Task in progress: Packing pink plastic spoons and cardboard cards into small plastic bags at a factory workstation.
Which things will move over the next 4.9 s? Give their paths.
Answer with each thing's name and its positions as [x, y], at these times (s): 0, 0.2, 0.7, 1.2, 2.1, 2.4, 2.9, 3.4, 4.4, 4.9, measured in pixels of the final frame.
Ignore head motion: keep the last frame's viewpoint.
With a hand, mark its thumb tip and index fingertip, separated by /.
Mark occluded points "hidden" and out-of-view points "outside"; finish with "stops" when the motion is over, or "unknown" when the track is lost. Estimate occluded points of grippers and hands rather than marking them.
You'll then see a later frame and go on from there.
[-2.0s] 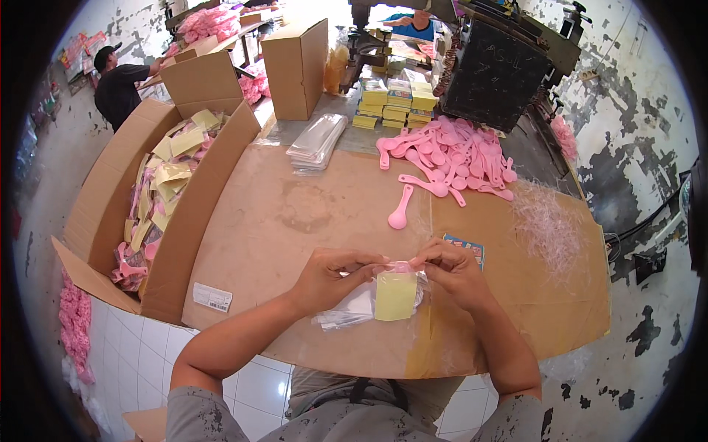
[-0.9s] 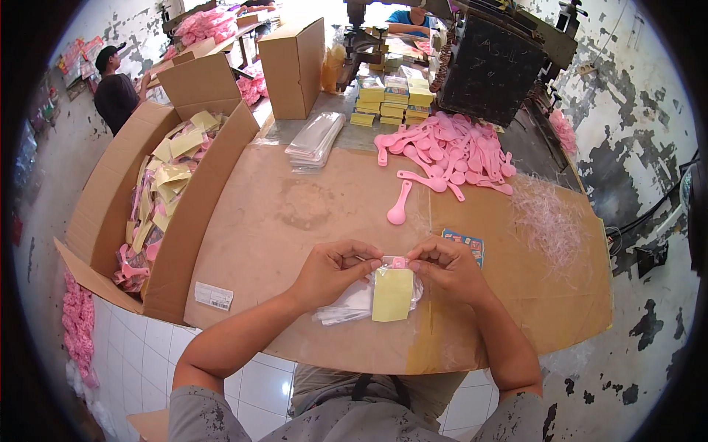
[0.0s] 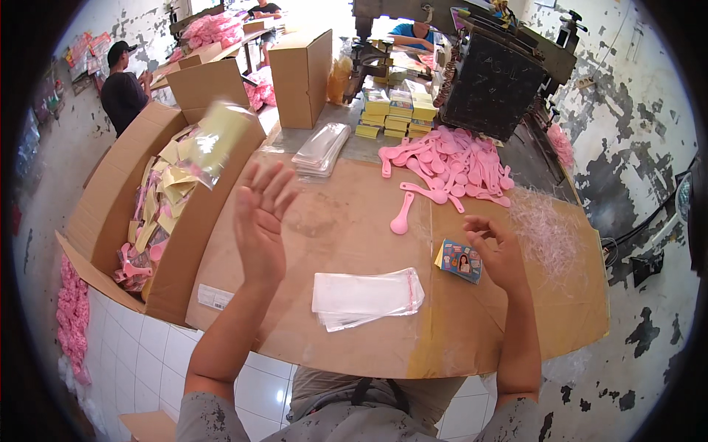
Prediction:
clear plastic bag: [367, 292] [367, 292] [384, 285] [374, 247] [366, 232] [365, 253] [363, 271] [377, 275] [341, 274] [350, 299]
blue printed card with yellow back: [461, 261] [462, 260] [459, 256] [459, 254] [419, 255] [426, 241] [415, 254] [399, 277] [362, 271] [370, 305]
pink plastic spoon: [403, 214] [403, 214] [403, 214] [403, 214] [403, 214] [403, 214] [403, 214] [403, 214] [414, 238] [371, 300]
left hand: [278, 185]/[281, 168] [372, 267]/[372, 244] [375, 318]/[388, 261] [371, 269]/[371, 236] [364, 249]/[367, 233] [371, 263]/[377, 245] [378, 271]/[381, 267] [384, 281]/[386, 277] [375, 256]/[381, 246] [383, 277]/[396, 272]
right hand: [468, 236]/[467, 220] [469, 252]/[469, 235] [465, 254]/[464, 237] [470, 249]/[469, 238] [432, 264]/[433, 243] [439, 253]/[444, 232] [434, 259]/[435, 237] [419, 268]/[415, 249] [445, 228]/[431, 226] [408, 262]/[363, 241]

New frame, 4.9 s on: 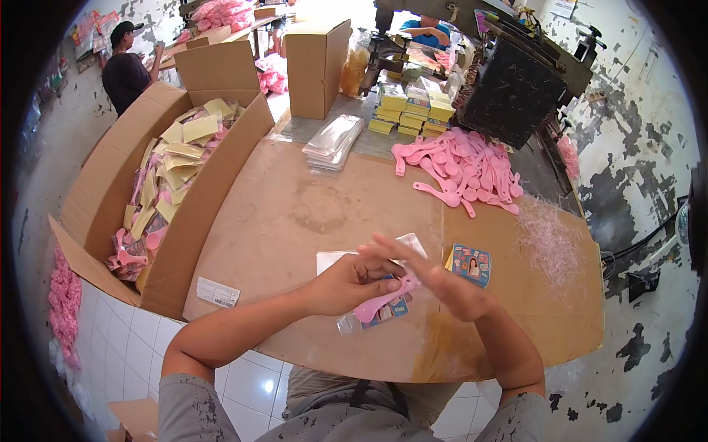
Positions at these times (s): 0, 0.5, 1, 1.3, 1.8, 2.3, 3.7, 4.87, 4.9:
clear plastic bag: [376, 307] [406, 288] [395, 291] [387, 302] [390, 295] [389, 281] [400, 292] [361, 196] [322, 163]
blue printed card with yellow back: [385, 309] [390, 304] [396, 298] [387, 306] [390, 298] [390, 282] [400, 294] [357, 195] [319, 162]
pink plastic spoon: [381, 302] [417, 297] [384, 320] [370, 324] [379, 323] [380, 309] [395, 315] [386, 223] [357, 179]
left hand: [396, 280]/[408, 275] [392, 290]/[410, 246] [390, 274]/[406, 250] [385, 275]/[395, 248] [392, 269]/[405, 250] [385, 255]/[396, 251] [379, 268]/[393, 258] [343, 210]/[348, 199] [329, 195]/[334, 183]
right hand: [428, 268]/[381, 242] [432, 265]/[427, 263] [418, 251]/[412, 234] [398, 261]/[397, 243] [539, 245]/[538, 243] [517, 255]/[517, 227] [425, 269]/[418, 264] [445, 258]/[441, 244] [452, 257]/[449, 242]

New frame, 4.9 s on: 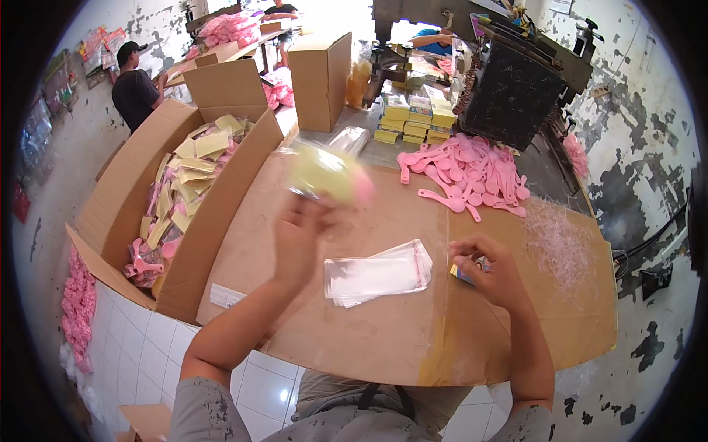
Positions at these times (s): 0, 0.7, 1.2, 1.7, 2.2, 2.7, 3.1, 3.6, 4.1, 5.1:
clear plastic bag: [376, 274] [390, 271] [384, 272] [377, 277] [397, 292] [392, 299] [390, 286] [378, 300] stops
blue printed card with yellow back: [471, 267] [480, 266] [418, 289] [435, 272] [423, 289] [398, 297] [395, 282] [387, 293] [390, 294] [393, 294]
pile of pink plastic spoons: [466, 171] [466, 171] [466, 171] [466, 171] [466, 171] [466, 171] [474, 173] [449, 176] [442, 184] [442, 184]
left hand: [334, 205]/[339, 193] [382, 263]/[384, 253] [377, 250]/[375, 244] [390, 264]/[391, 241] [396, 280]/[403, 256] [399, 287]/[407, 261] [395, 274]/[404, 249] [390, 278]/[397, 268] [393, 280]/[401, 267] [397, 272]/[404, 269]
right hand: [456, 260]/[453, 246] [487, 261]/[491, 251] [428, 290]/[425, 281] [441, 275]/[439, 258] [431, 284]/[426, 262] [432, 276]/[427, 264] [502, 173]/[511, 159] [449, 200]/[460, 178] [468, 232]/[470, 221] [463, 241]/[454, 241]

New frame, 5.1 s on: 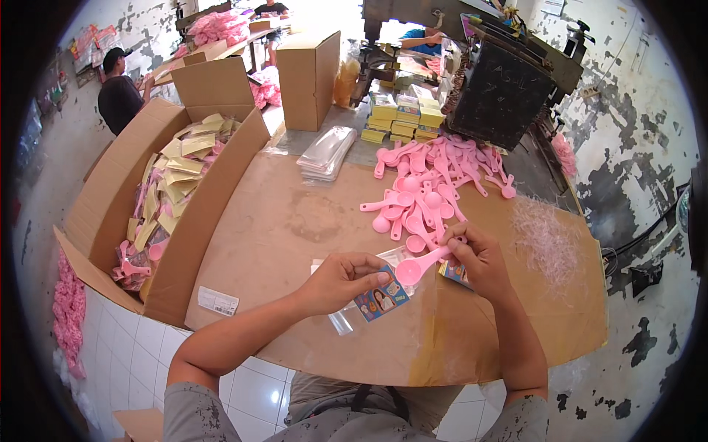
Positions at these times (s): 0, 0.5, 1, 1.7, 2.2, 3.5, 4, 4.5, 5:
clear plastic bag: [370, 299] [373, 305] [376, 324] [394, 304] [385, 317] [393, 296] [395, 298] stops
blue printed card with yellow back: [381, 295] [371, 309] [380, 330] [394, 310] [385, 322] [393, 300] [395, 301] stops
pink plastic spoon: [423, 263] [403, 277] [365, 325] [382, 331] [365, 339] [384, 325] [388, 326] stops
left hand: [384, 273]/[391, 270] [388, 282]/[396, 274] [390, 298]/[403, 289] [390, 285]/[406, 264] [388, 294]/[394, 260] [386, 275]/[396, 260] [387, 277]/[394, 267] [385, 278]/[395, 267] [383, 283]/[395, 272]
right hand: [451, 241]/[442, 241] [427, 261]/[423, 228] [401, 305]/[393, 299] [418, 264]/[418, 253] [402, 279]/[404, 259] [437, 286]/[434, 259] [413, 281]/[408, 271] [415, 281]/[410, 274] [419, 281]/[412, 275]

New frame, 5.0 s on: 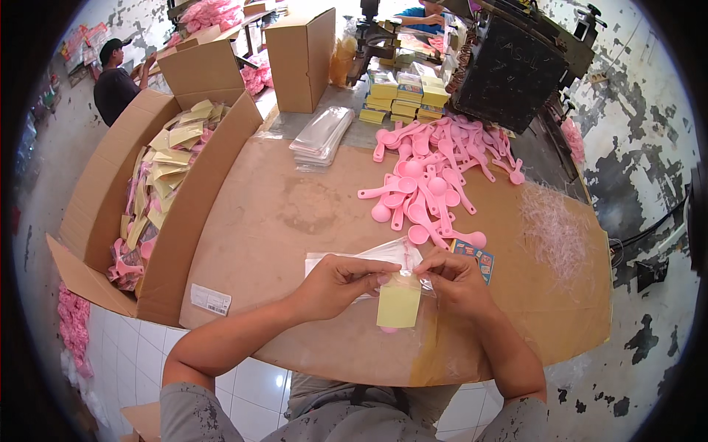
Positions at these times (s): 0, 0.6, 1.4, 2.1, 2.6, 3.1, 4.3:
clear plastic bag: [398, 301] [399, 303] [401, 294] [260, 142] [158, 169] stops
blue printed card with yellow back: [398, 303] [399, 303] [401, 293] [255, 138] [158, 169] stops
pink plastic spoon: [389, 328] [390, 333] [393, 324] [292, 155] hidden hidden hidden
clear plastic bag: hidden hidden hidden [361, 274] [380, 268] [370, 268] [363, 286]
blue printed card with yellow back: [476, 260] [476, 260] [476, 260] [468, 263] [470, 262] [476, 248] [425, 265]
left hand: [383, 278]/[397, 267] [378, 279]/[395, 269] [381, 275]/[395, 261] [249, 171]/[265, 158] [373, 266]/[376, 243] [367, 250]/[366, 242] [375, 260]/[379, 261]
right hand: [422, 275]/[414, 269] [426, 277]/[416, 269] [414, 285]/[408, 256] [457, 257]/[456, 238] [472, 258]/[476, 239] [481, 248]/[482, 238] [430, 265]/[429, 254]

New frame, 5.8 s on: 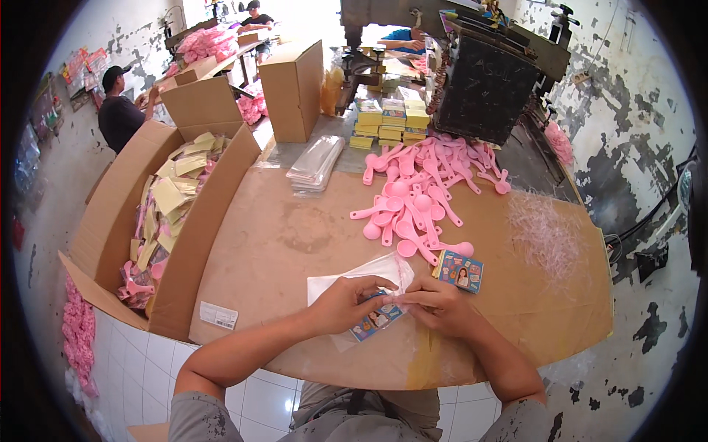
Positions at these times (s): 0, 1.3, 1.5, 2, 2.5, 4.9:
clear plastic bag: [367, 320] [352, 297] [354, 297] [358, 308] [362, 326] [375, 310]
blue printed card with yellow back: [375, 315] [358, 288] [360, 290] [359, 308] [363, 329] [376, 316]
pink plastic spoon: [414, 238] [405, 264] [409, 260] [403, 286] [369, 320] hidden
left hand: [387, 298]/[392, 290] [366, 273]/[371, 257] [366, 276]/[372, 262] [374, 289]/[382, 278] [375, 311]/[390, 304] [373, 278]/[383, 254]
right hand: [407, 307]/[399, 295] [423, 258]/[419, 253] [424, 261]/[420, 254] [416, 279]/[410, 272] [410, 304]/[383, 278] [439, 286]/[436, 256]

